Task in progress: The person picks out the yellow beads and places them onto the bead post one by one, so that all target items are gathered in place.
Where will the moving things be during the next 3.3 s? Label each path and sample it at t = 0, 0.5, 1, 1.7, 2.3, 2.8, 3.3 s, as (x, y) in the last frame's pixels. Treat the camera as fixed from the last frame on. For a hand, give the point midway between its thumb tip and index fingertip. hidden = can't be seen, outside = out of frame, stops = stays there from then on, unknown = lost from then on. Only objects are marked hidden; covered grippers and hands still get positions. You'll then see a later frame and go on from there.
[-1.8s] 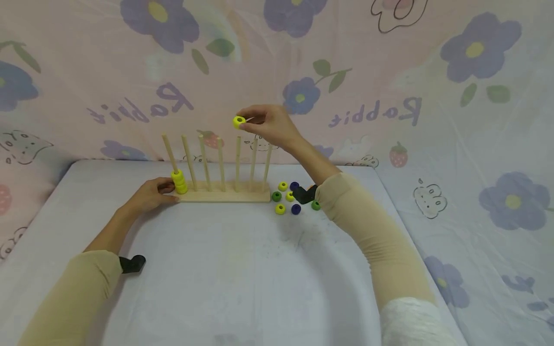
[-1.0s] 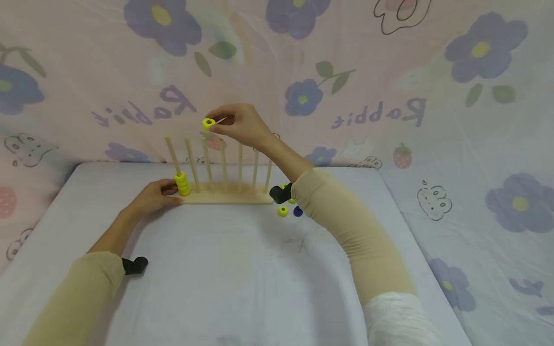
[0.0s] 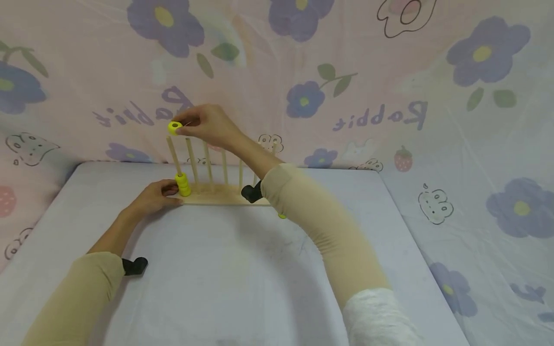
yellow bead: (175, 127) (167, 132) (168, 139) (180, 173) stops
right hand: (174, 127) (167, 132) (167, 138) (170, 135) (183, 126) (211, 127) (233, 128)

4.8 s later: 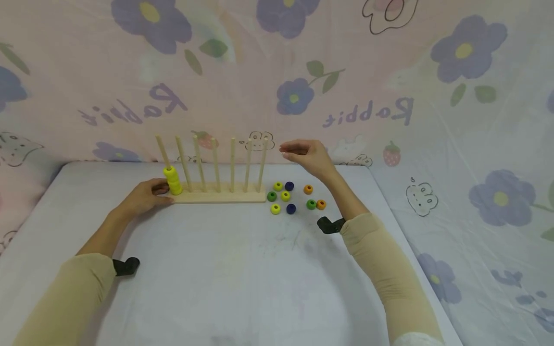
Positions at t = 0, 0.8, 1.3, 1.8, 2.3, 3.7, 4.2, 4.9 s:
yellow bead: (286, 196) (286, 196) (286, 196) (286, 196) (286, 196) (286, 190) (290, 182) (290, 166)
right hand: (284, 151) (291, 174) (292, 184) (290, 190) (287, 195) (286, 190) (289, 181) (291, 165)

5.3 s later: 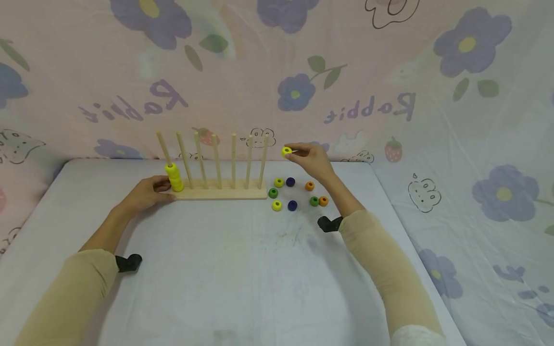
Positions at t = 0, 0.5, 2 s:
yellow bead: (287, 151) (282, 138) (240, 116)
right hand: (288, 151) (282, 137) (241, 114)

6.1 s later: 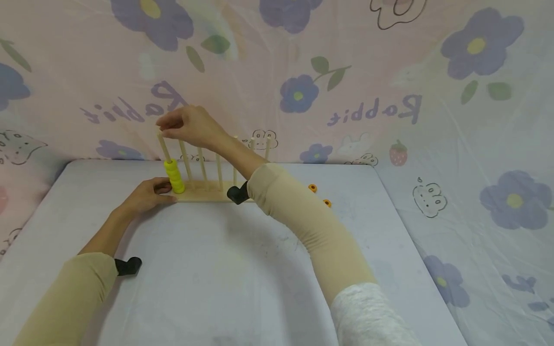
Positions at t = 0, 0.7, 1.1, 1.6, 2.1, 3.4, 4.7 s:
right hand: (160, 128) (180, 121) (201, 121) (224, 127) (246, 140) (285, 168) (289, 182)

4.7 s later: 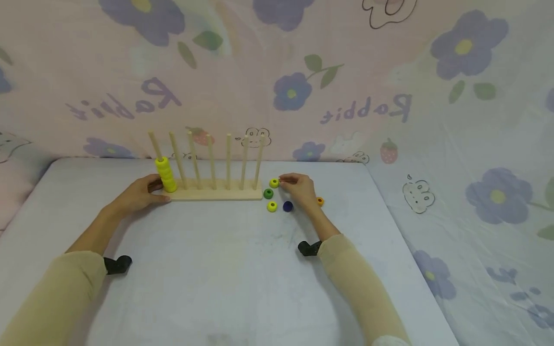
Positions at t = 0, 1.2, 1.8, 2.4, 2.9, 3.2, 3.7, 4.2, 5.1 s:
yellow bead: (274, 183) (274, 183) (274, 182) (274, 180) (276, 167) (278, 158) (277, 148) (273, 134) (252, 118)
right hand: (283, 180) (276, 181) (275, 182) (274, 179) (277, 166) (278, 157) (278, 146) (273, 132) (249, 117)

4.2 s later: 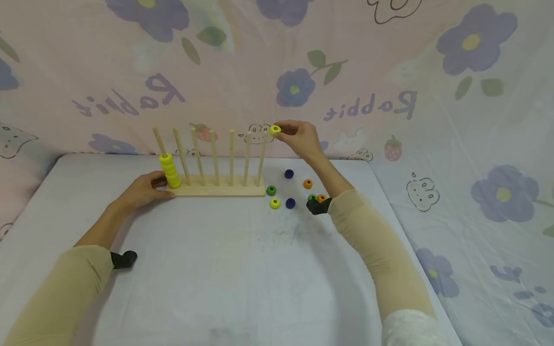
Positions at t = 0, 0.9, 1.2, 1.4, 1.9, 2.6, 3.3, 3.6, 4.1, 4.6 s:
yellow bead: (275, 130) (253, 114) (241, 113) (234, 113) (213, 114) (185, 112) (162, 116) (157, 118) (154, 125) (154, 130)
right hand: (276, 129) (252, 113) (240, 113) (233, 112) (211, 112) (183, 111) (160, 115) (155, 118) (151, 126) (153, 130)

